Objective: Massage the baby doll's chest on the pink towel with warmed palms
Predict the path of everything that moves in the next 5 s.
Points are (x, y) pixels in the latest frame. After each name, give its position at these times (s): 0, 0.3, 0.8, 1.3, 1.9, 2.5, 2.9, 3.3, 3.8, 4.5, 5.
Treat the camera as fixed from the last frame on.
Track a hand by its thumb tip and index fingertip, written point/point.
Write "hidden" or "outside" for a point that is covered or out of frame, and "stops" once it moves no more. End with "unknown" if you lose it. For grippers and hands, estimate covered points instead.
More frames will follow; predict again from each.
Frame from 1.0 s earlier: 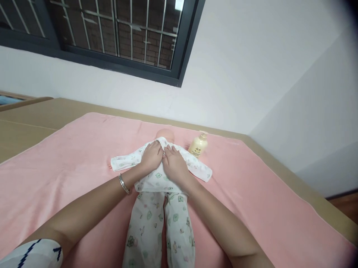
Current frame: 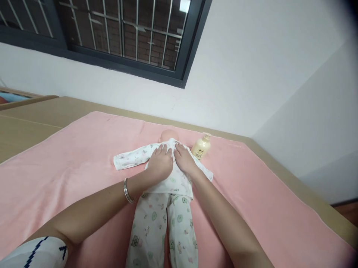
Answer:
left hand: (171, 156)/(170, 148) (165, 149)/(165, 145) (165, 149)/(167, 146) (169, 154)/(169, 146) (169, 155)/(170, 147) (169, 156)/(171, 148) (164, 149)/(166, 146) stops
right hand: (175, 149)/(172, 144) (169, 155)/(167, 146) (168, 157)/(168, 147) (174, 150)/(171, 143) (174, 150)/(168, 142) (174, 150)/(169, 143) (169, 157)/(167, 149) (174, 152)/(170, 144) (169, 151)/(168, 141) (170, 154)/(167, 146) (170, 154)/(168, 146)

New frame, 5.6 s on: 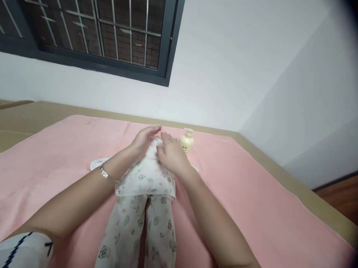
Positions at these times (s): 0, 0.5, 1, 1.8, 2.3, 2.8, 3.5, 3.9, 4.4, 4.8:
left hand: (157, 128)/(162, 127) (175, 116)/(182, 125) (146, 121)/(163, 129) (109, 115)/(138, 117) (113, 129)/(169, 139) (156, 163)/(179, 160) (140, 134)/(147, 130) (142, 145)/(148, 141) (139, 145)/(144, 139) (140, 144)/(145, 140)
right hand: (159, 146)/(160, 132) (185, 138)/(187, 127) (180, 137)/(184, 126) (90, 174)/(106, 133) (70, 217)/(102, 131) (119, 170)/(138, 115) (135, 155)/(134, 131) (147, 150)/(142, 138) (147, 154)/(152, 145) (147, 153)/(149, 143)

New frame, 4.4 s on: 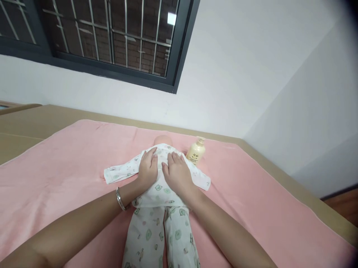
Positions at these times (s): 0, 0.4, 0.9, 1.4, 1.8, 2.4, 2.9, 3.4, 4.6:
left hand: (155, 154)/(158, 148) (156, 154)/(159, 149) (158, 157)/(160, 149) (161, 159)/(162, 152) (161, 159)/(161, 152) (160, 156)/(160, 151) (162, 157)/(162, 152) (164, 163)/(164, 156) (160, 157)/(162, 152)
right hand: (162, 164)/(165, 153) (162, 162)/(162, 152) (164, 157)/(165, 150) (165, 158)/(166, 149) (165, 159)/(165, 151) (166, 158)/(164, 151) (167, 159)/(165, 152) (166, 157)/(164, 152) (164, 159)/(164, 149)

